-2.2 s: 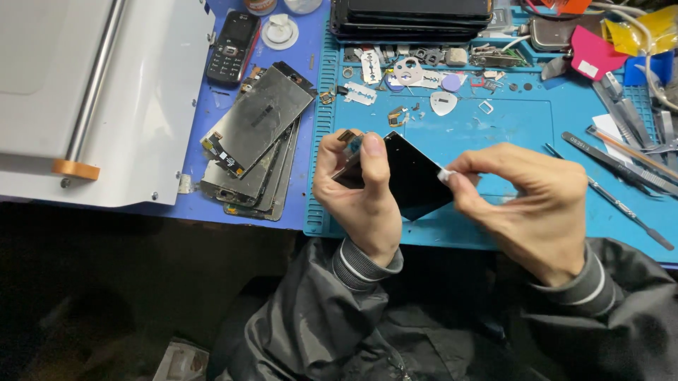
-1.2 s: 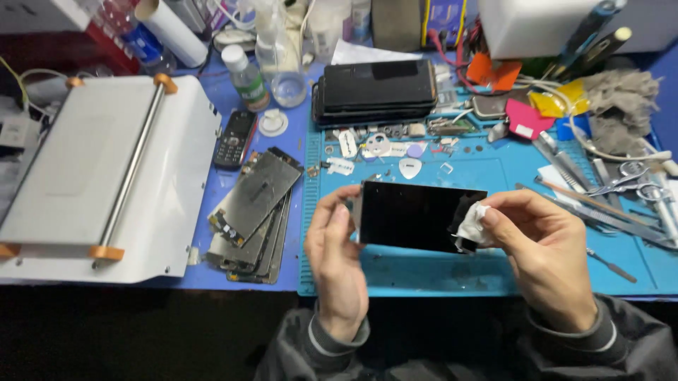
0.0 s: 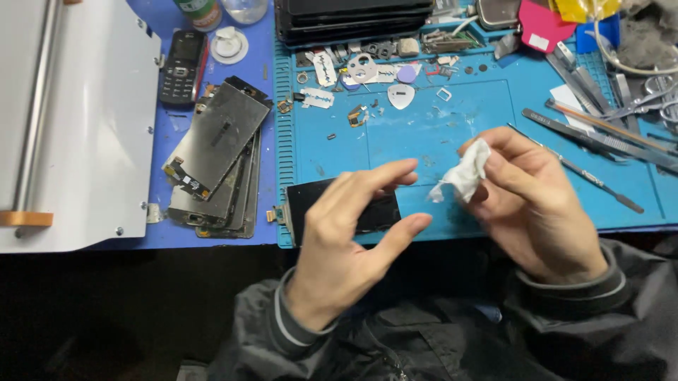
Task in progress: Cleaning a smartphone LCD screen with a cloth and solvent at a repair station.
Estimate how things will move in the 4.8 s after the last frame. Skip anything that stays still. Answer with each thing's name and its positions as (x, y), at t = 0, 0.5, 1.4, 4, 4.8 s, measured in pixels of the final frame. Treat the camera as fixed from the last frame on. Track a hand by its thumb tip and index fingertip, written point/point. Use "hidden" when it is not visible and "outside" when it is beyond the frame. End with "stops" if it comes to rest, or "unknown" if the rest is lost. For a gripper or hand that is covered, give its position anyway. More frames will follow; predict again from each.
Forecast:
small white cleaning cloth: (466, 173) (367, 166) (174, 178) (251, 163) (497, 183)
clear plastic solvent bottle: (245, 10) (245, 10) outside outside outside
left hand: (418, 215)/(406, 165) (347, 173)/(348, 154) (157, 184)/(131, 159) (230, 168)/(225, 162) (317, 255)/(296, 159)
right hand: (489, 161)/(480, 153) (420, 146)/(378, 138) outside (195, 66)/(204, 42) (510, 155)/(506, 151)

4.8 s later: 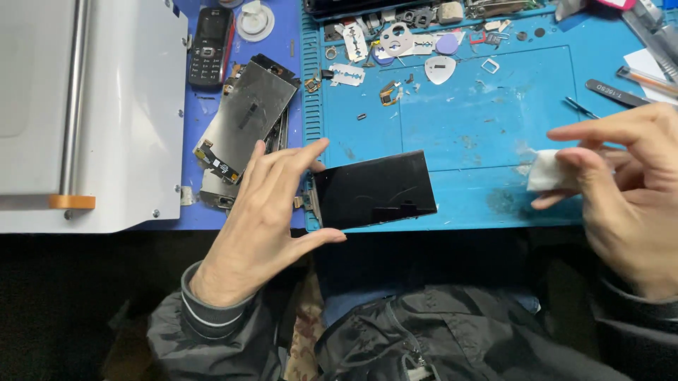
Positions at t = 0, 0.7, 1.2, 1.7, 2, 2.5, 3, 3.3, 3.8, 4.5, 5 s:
black smartphone LCD screen: (374, 190) (418, 153) (501, 136) (517, 112) (502, 112) (493, 113) (482, 114) (479, 115) (472, 119) (437, 133) (390, 141)
small white cleaning cloth: (551, 171) (558, 160) (588, 125) (594, 110) (572, 122) (535, 128) (526, 120) (524, 119) (519, 118) (511, 116) (414, 148)
left hand: (344, 243)/(323, 144) (456, 180)/(419, 91) (588, 138)/(528, 93) (572, 80)/(542, 87) (562, 82)/(536, 79) (554, 91)/(530, 91) (546, 88)/(528, 85) (567, 87)/(519, 90) (551, 83)/(503, 86) (437, 99)/(393, 82) (366, 112)/(316, 89)
right hand: (572, 139)/(566, 134) (535, 149)/(578, 140) (572, 115)/(620, 124) (568, 100)/(609, 95) (549, 120)/(576, 99) (538, 119)/(580, 79) (530, 98)/(538, 98) (537, 103)/(540, 96) (495, 151)/(494, 144) (513, 122)/(529, 97) (420, 137)/(423, 136)

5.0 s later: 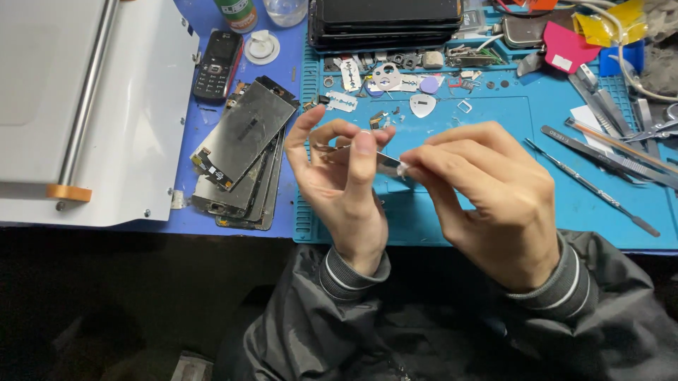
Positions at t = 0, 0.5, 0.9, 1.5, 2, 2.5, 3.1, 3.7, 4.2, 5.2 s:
black smartphone LCD screen: (381, 164) (390, 171) (382, 170) (396, 183) (399, 182) (426, 220) (444, 172) (445, 200) (450, 206) (441, 208)
small white cleaning cloth: (403, 169) (534, 177) (401, 172) (447, 191) (474, 193) (488, 226) (494, 166) (543, 146) (492, 159) (469, 159)
left hand: (364, 136)/(321, 113) (370, 139)/(313, 112) (375, 145)/(314, 110) (393, 164)/(312, 109) (386, 164)/(308, 116) (454, 282)/(486, 315) (353, 134)/(419, 115) (409, 157)/(469, 130) (433, 165)/(491, 155) (426, 173)/(481, 164)
right hand: (408, 160)/(411, 159) (548, 165)/(543, 165) (413, 162)/(406, 162) (456, 183)/(452, 187) (496, 185)/(473, 194) (496, 221)/(485, 217) (504, 158)/(497, 149) (554, 136)/(555, 131) (507, 151)/(504, 141) (478, 147)/(481, 150)

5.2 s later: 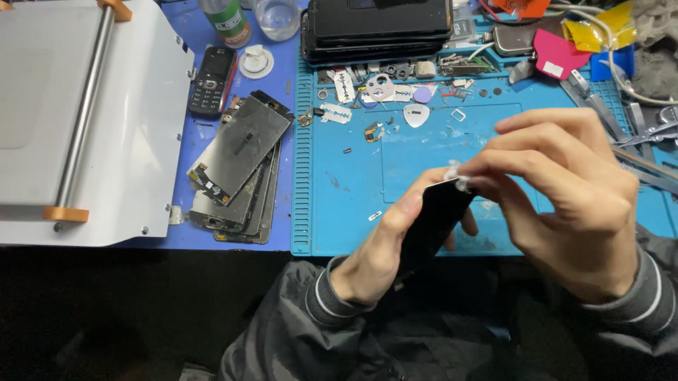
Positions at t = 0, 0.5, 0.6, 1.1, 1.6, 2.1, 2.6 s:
black smartphone LCD screen: (432, 225) (435, 227) (425, 222) (386, 173) (370, 164) (372, 166) (357, 165)
small white cleaning cloth: (458, 177) (441, 181) (495, 151) (449, 211) (501, 157) (449, 192) (420, 199)
left hand: (415, 193)/(471, 179) (421, 184)/(475, 217) (393, 191)/(467, 173) (322, 138)/(382, 103) (310, 139)/(371, 104) (309, 147)/(359, 98) (297, 152)/(334, 101)
right hand: (466, 164)/(470, 167) (468, 161)/(451, 169) (505, 136)/(506, 145) (466, 200)/(460, 208) (507, 171)/(500, 143) (472, 195)/(453, 179) (443, 213)/(417, 200)

